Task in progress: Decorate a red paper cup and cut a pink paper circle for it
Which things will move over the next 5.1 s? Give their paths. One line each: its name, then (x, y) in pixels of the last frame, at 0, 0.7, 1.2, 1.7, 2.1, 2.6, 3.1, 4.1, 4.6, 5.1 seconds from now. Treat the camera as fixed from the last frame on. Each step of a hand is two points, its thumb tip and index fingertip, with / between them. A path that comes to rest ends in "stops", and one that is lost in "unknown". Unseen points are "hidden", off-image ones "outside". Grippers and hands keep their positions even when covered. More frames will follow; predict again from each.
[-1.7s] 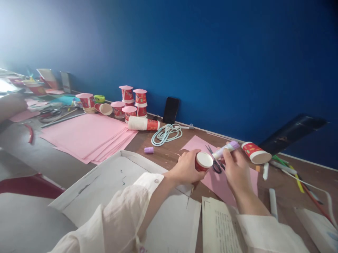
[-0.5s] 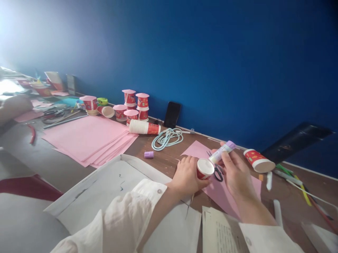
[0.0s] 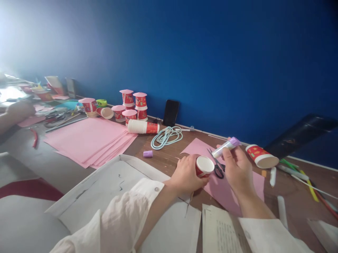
short red paper cup with white strips: (204, 167) (204, 167) (203, 167) (203, 167) (202, 166) (202, 167) (202, 167) (197, 160) (181, 147) (180, 153)
purple and white glue stick: (226, 148) (214, 148) (211, 152) (214, 155) (209, 152) (211, 154) (211, 152) (244, 152) (249, 161) (234, 162)
purple glue stick cap: (148, 153) (148, 153) (148, 153) (148, 153) (148, 153) (148, 153) (148, 153) (148, 153) (148, 153) (165, 157)
left hand: (208, 178)/(202, 161) (210, 178)/(199, 168) (210, 178)/(200, 168) (209, 177)/(200, 166) (207, 177)/(200, 167) (207, 178)/(200, 167) (206, 177)/(199, 167) (202, 169)/(193, 157) (188, 153)/(176, 140) (153, 150)/(152, 148)
right hand: (223, 147)/(221, 142) (212, 151)/(212, 145) (207, 155)/(208, 146) (212, 157)/(212, 148) (204, 157)/(205, 150) (209, 157)/(211, 151) (205, 155)/(209, 153) (245, 149)/(242, 149) (248, 157)/(246, 156) (234, 159)/(231, 161)

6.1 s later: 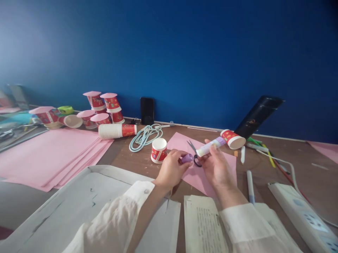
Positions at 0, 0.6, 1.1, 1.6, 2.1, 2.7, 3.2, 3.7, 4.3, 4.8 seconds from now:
purple and white glue stick: (210, 146) (203, 149) (212, 147) (204, 149) (208, 148) (203, 150) (199, 151) (199, 151) (198, 151) (211, 149)
purple glue stick cap: (186, 159) (185, 157) (185, 159) (186, 159) (188, 166) (186, 162) (186, 162) (185, 161) (185, 160) (199, 158)
left hand: (190, 163)/(189, 155) (190, 162)/(188, 155) (190, 163)/(187, 156) (190, 164)/(187, 157) (191, 172)/(189, 169) (190, 166)/(188, 162) (188, 166)/(189, 162) (189, 165)/(188, 161) (187, 165)/(186, 163) (192, 167)/(188, 158)
right hand: (214, 144)/(208, 141) (200, 149)/(200, 142) (211, 145)/(208, 140) (198, 149)/(201, 143) (204, 146)/(205, 144) (198, 149)/(200, 147) (194, 152)/(196, 152) (194, 151)/(196, 148) (192, 152)/(192, 149) (210, 145)/(206, 150)

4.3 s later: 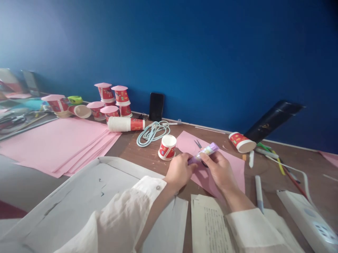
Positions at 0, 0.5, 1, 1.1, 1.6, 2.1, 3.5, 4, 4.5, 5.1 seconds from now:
purple and white glue stick: (208, 151) (220, 150) (251, 166) (260, 170) stops
purple glue stick cap: (194, 160) (208, 158) (246, 174) (257, 179) stops
black-handled scissors: (200, 147) (200, 147) (200, 147) (200, 147) (200, 147) (200, 147) (200, 147) (200, 147) (200, 147) (212, 163)
pink paper circle: hidden hidden hidden hidden hidden hidden (206, 156) (204, 155) (197, 151) (201, 148)
left hand: (194, 164)/(193, 162) (199, 167)/(196, 157) (194, 170)/(190, 173) (195, 173)/(191, 174) (193, 176)/(192, 173) (194, 173)/(193, 170) (202, 156)/(195, 163) (203, 159)/(198, 163) (198, 157)/(191, 160) (198, 154)/(195, 158)
right hand: (201, 152)/(201, 149) (220, 146)/(214, 151) (246, 152)/(254, 146) (214, 151)/(210, 148) (186, 148)/(191, 146) unknown

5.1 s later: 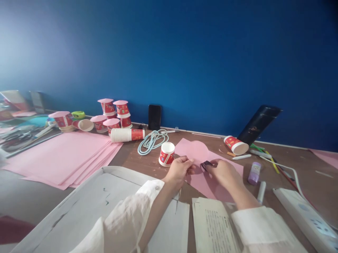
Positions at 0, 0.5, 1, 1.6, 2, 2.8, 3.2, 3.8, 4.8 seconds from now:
black-handled scissors: (207, 164) (200, 160) (192, 162) (194, 170) (193, 170) (192, 169) (190, 170) (192, 170) (193, 172)
pink paper circle: (198, 153) (193, 146) (195, 146) (191, 144) (193, 145) (195, 148) stops
left hand: (196, 158)/(193, 162) (190, 153)/(191, 155) (192, 152)/(191, 155) (192, 149)/(189, 153) (193, 149)/(191, 156) stops
right hand: (205, 164)/(208, 165) (209, 166)/(207, 164) (202, 165)/(199, 163) (200, 177)/(199, 174) (200, 175)/(199, 172) stops

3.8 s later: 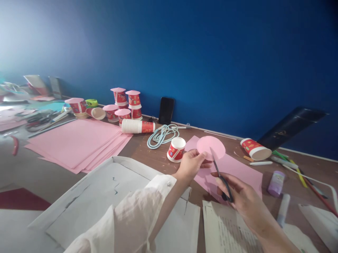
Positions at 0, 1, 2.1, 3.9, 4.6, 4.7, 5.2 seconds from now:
purple and white glue stick: (277, 181) (277, 181) (277, 181) (260, 148) (235, 158) (236, 157) (251, 155)
purple glue stick cap: (275, 190) (275, 190) (275, 190) (245, 160) (223, 166) (224, 165) (202, 159)
black-handled scissors: (220, 176) (220, 178) (219, 180) (236, 183) stops
pink paper circle: (211, 148) (210, 150) (209, 153) (212, 164) stops
left hand: (211, 150)/(206, 156) (210, 151)/(205, 157) (208, 152)/(203, 159) (215, 163)/(210, 156) (222, 169)/(213, 172) (223, 168)/(214, 171) (202, 161)/(193, 160)
right hand: (219, 177)/(211, 174) (217, 177)/(211, 174) (217, 179)/(220, 193) (249, 152)/(244, 154) (229, 158)/(222, 161) (229, 155)/(223, 161) (253, 153)/(247, 153)

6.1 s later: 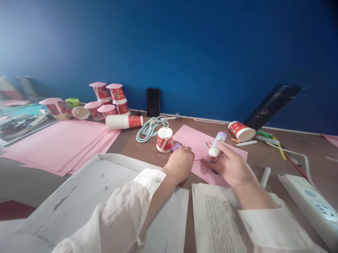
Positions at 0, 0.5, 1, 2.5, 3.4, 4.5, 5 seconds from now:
purple and white glue stick: (218, 143) (215, 141) (205, 146) (208, 144) (199, 148) (194, 150) (210, 144)
pink paper circle: (199, 151) (195, 149) (197, 151) (195, 152) (192, 152) (190, 152) (192, 150)
left hand: (187, 159)/(190, 162) (187, 159)/(190, 162) (187, 158)/(190, 161) (191, 148)/(190, 154) (191, 148)/(192, 155) (188, 149)/(189, 155) (189, 148)/(188, 155)
right hand: (216, 140)/(213, 144) (215, 137)/(210, 143) (200, 148)/(201, 151) (202, 149)/(204, 150) (193, 152)/(198, 152) (193, 156)/(195, 154) (205, 149)/(207, 150)

